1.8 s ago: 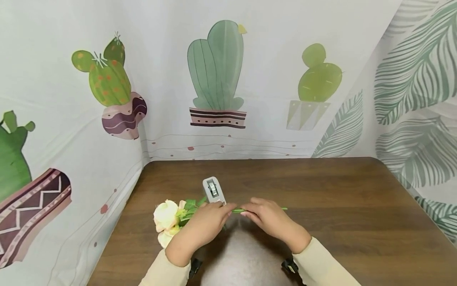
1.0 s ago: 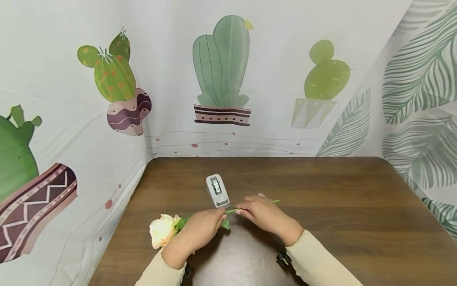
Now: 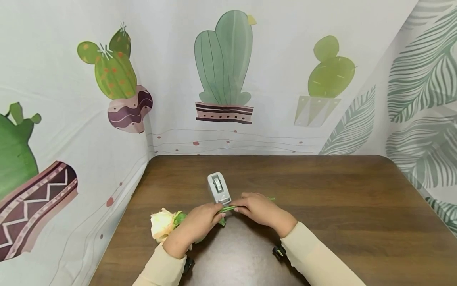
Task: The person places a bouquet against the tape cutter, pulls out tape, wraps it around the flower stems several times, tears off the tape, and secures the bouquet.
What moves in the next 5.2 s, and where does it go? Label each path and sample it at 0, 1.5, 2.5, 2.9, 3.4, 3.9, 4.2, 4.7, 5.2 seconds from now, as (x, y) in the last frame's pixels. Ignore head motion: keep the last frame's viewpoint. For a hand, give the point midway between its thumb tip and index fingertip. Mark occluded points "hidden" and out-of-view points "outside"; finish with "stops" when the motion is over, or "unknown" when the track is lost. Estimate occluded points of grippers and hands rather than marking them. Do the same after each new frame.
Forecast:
right hand: (227, 207) (221, 194) stops

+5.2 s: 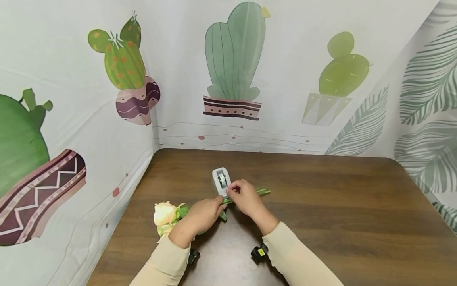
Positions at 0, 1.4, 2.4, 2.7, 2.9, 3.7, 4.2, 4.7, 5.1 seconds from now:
right hand: (223, 190) (225, 191) (227, 197) (227, 199) (228, 200) (229, 201) stops

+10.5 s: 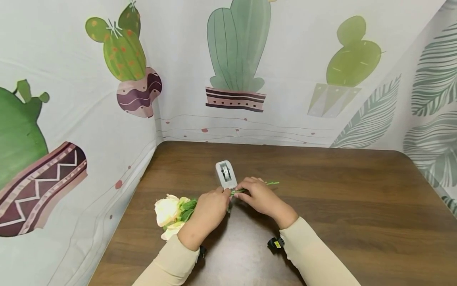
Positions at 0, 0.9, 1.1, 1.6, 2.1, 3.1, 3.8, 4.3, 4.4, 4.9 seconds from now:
bouquet of pale roses with green stems: (186, 210) (185, 208) (184, 207) (184, 205) (184, 204) stops

